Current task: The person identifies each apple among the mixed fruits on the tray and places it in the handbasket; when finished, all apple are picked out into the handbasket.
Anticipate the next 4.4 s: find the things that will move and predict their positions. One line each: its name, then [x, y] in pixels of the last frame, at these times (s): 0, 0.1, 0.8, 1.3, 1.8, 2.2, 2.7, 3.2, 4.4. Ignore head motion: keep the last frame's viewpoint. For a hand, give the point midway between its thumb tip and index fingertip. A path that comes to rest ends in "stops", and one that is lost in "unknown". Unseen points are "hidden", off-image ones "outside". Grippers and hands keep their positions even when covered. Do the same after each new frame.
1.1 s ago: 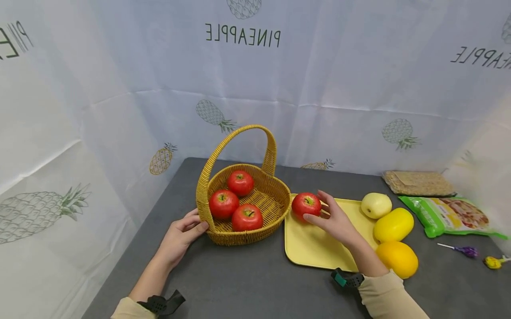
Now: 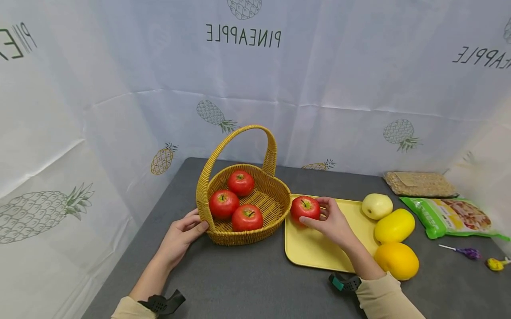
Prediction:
red apple: [305, 210] [305, 211] [307, 215] [307, 214] [308, 210] [311, 206] [306, 200] [292, 190] [268, 193]
right hand: [311, 209] [310, 209] [306, 215] [307, 214] [309, 210] [311, 207] [305, 200] [291, 190] [266, 192]

